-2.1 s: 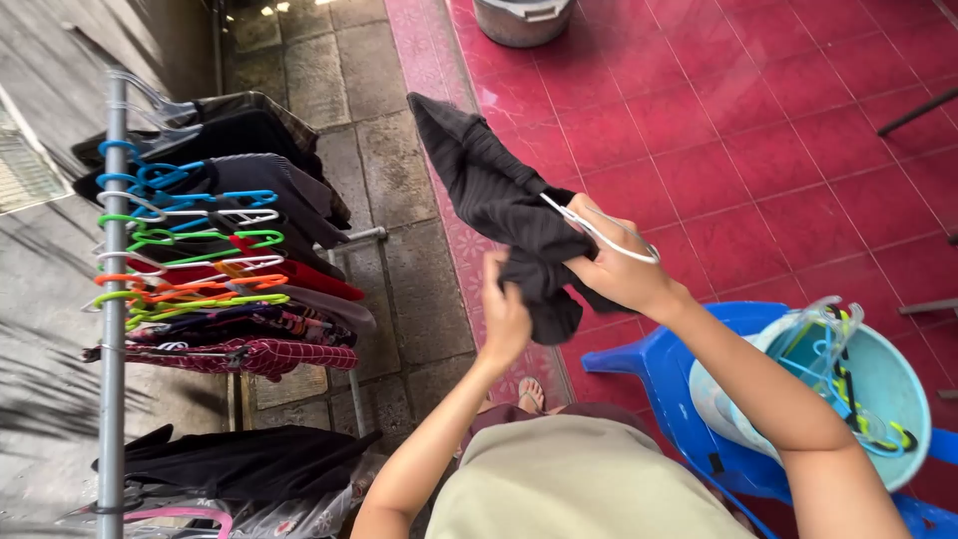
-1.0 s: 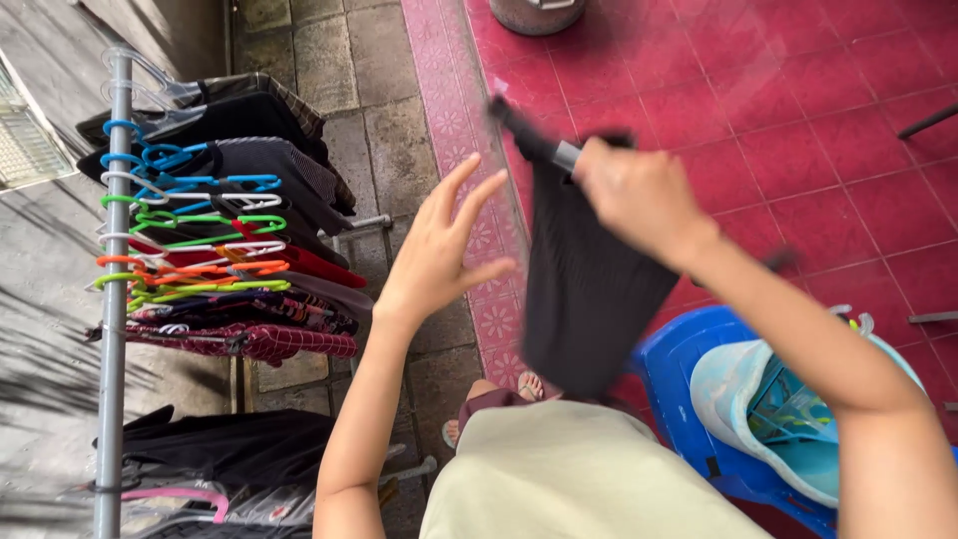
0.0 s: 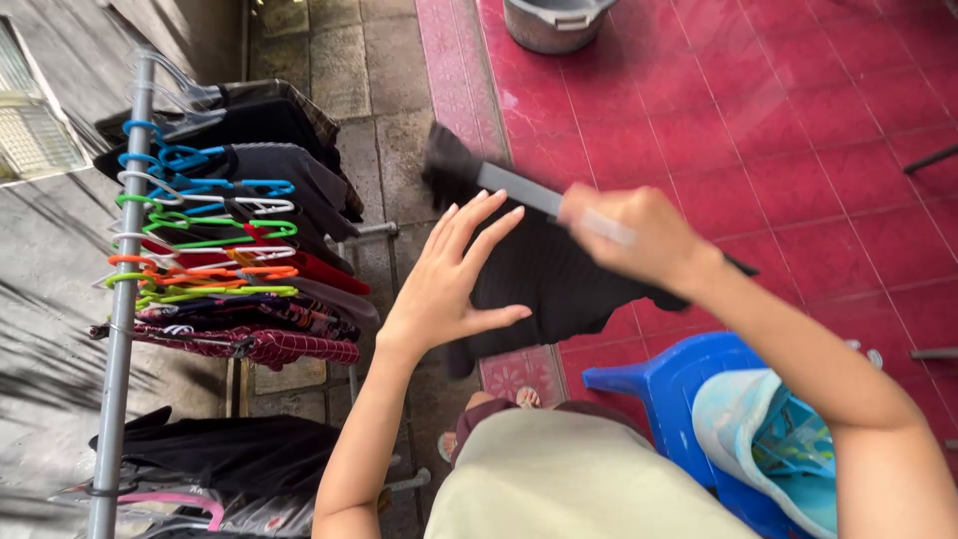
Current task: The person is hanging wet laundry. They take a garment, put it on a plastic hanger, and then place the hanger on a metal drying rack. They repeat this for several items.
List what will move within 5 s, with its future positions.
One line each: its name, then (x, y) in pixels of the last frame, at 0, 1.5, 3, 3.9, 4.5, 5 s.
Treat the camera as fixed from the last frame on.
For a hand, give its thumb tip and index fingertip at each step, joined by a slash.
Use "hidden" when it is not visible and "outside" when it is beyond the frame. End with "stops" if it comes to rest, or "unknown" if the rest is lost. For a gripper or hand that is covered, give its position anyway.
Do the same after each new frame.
black top on white wire hanger: (546, 262) (478, 276) (461, 244) (459, 237) (423, 264) (431, 230)
left hand: (532, 314)/(522, 211) (420, 262)/(427, 238) (404, 236)/(429, 224) (419, 231)/(431, 165) (378, 215)/(389, 159) (365, 212)/(383, 165)
right hand: (573, 220)/(568, 216) (487, 240)/(475, 237) (487, 238)/(482, 234) (483, 251)/(471, 242) (440, 250)/(436, 262) (448, 172)/(449, 193)

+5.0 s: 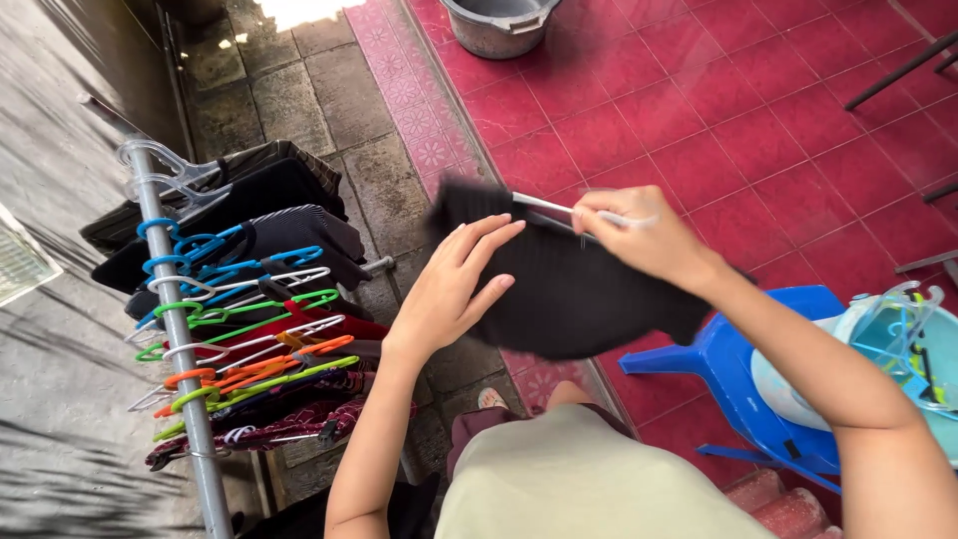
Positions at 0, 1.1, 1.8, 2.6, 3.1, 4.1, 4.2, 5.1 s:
black top on white wire hanger: (569, 277) (554, 312) (571, 266) (555, 243) (531, 282) (528, 292) (526, 297) (537, 267)
left hand: (515, 276)/(523, 224) (528, 284)/(531, 224) (539, 301)/(534, 216) (525, 306)/(512, 219) (520, 307)/(507, 224) (500, 305)/(491, 231) stops
right hand: (577, 215)/(580, 235) (571, 283)/(567, 293) (575, 202)/(572, 209) (573, 181)/(575, 198) (545, 299)/(544, 308) (534, 282)/(531, 287) (538, 280)/(530, 280) (540, 215)/(547, 229)

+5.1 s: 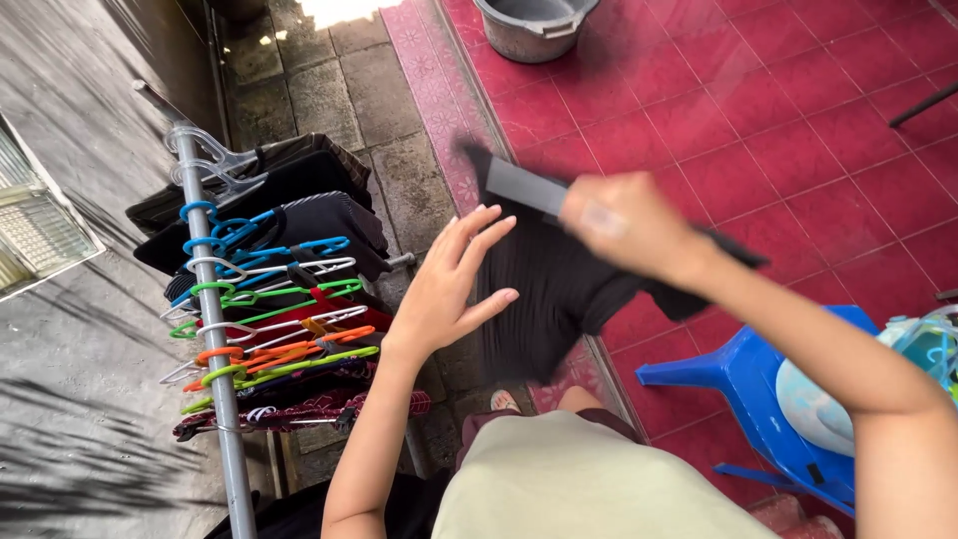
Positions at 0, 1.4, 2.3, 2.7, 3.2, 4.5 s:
black top on white wire hanger: (561, 262) (563, 238) (536, 296) (566, 293) (537, 237) (547, 275)
right hand: (568, 211)/(574, 224) (586, 188)/(584, 188) (557, 301)/(540, 300) (557, 234)/(554, 239) (551, 220)/(552, 219) (550, 240)/(546, 249)

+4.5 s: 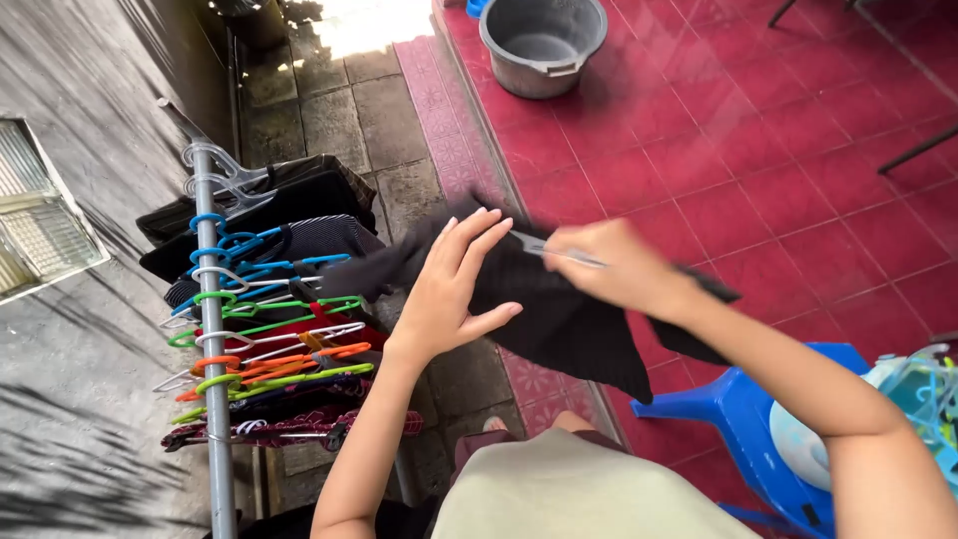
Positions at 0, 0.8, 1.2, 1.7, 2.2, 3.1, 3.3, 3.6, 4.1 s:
black top on white wire hanger: (546, 292) (587, 292) (551, 327) (533, 289) (563, 266) (561, 320) (530, 388) (469, 462) (373, 513)
left hand: (525, 305)/(511, 222) (502, 256)/(502, 210) (518, 309)/(526, 297) (517, 293)/(500, 215) (507, 288)/(494, 214) (511, 358)/(503, 355) (515, 410)/(503, 414) (434, 465)/(397, 454) outside/(221, 537)
right hand: (551, 259)/(546, 267) (590, 235)/(583, 245) (554, 303)/(541, 308) (550, 313)/(547, 325) (566, 220)/(568, 232) (553, 300)/(557, 311) (513, 387)/(518, 390) (442, 450)/(448, 451) (285, 527)/(282, 524)

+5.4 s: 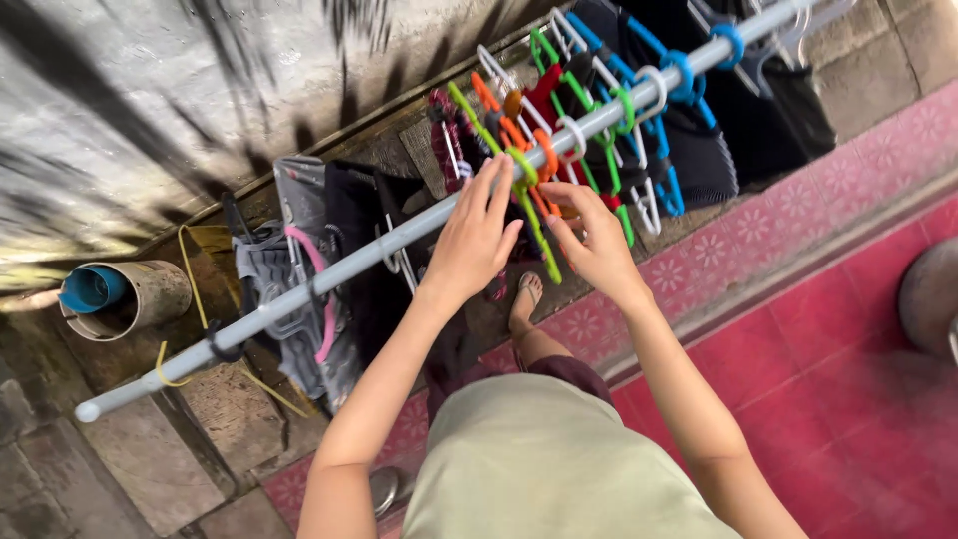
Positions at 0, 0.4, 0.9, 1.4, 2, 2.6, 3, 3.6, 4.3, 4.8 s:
floral garment on lime green hanger: (509, 187) (509, 187) (514, 196) (592, 287) (641, 440) outside outside outside outside outside
left hand: (522, 221)/(513, 159) (539, 190)/(523, 139) (554, 214)/(539, 149) (542, 267)/(577, 236) (656, 391)/(678, 416) outside outside outside outside outside
right hand: (547, 219)/(539, 185) (536, 207)/(526, 184) (536, 212)/(536, 204) (661, 296)/(658, 295) (738, 531)/(725, 490) outside outside outside outside outside

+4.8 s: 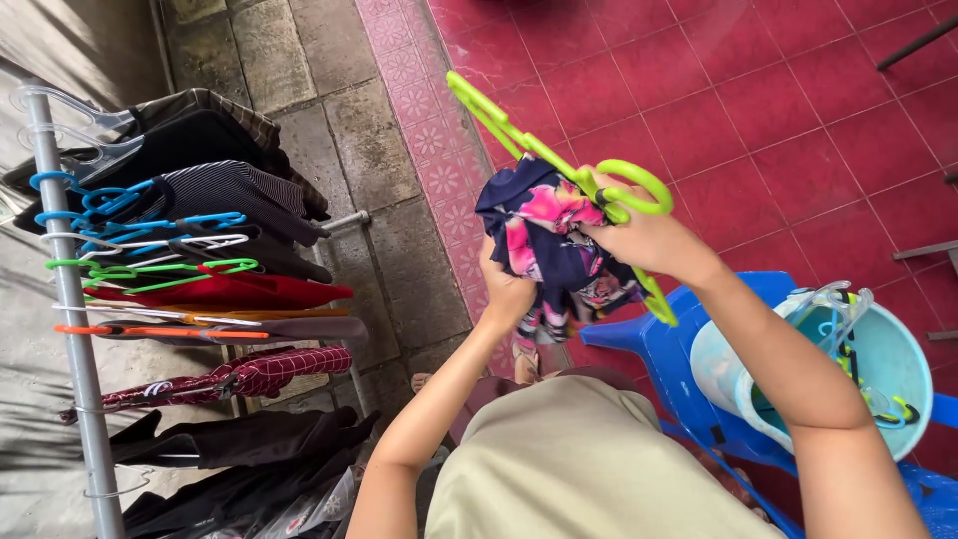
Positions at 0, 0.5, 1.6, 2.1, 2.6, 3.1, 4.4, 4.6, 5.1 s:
floral garment on lime green hanger: (557, 232) (536, 265) (596, 261) (555, 287) (532, 266) (524, 217) (311, 385) (262, 483) outside
left hand: (548, 264)/(503, 243) (566, 276)/(546, 300) (556, 252)/(549, 249) (490, 255)/(487, 263) (498, 292)/(462, 244) (510, 294)/(484, 201) (351, 437)/(264, 400) (316, 506)/(233, 491) outside
right hand: (574, 216)/(586, 161) (566, 305)/(532, 246) (593, 261)/(580, 252) (593, 267)/(573, 251) (589, 297)/(539, 287) (547, 179)/(539, 171) (337, 343)/(311, 349) (287, 465)/(289, 461) outside

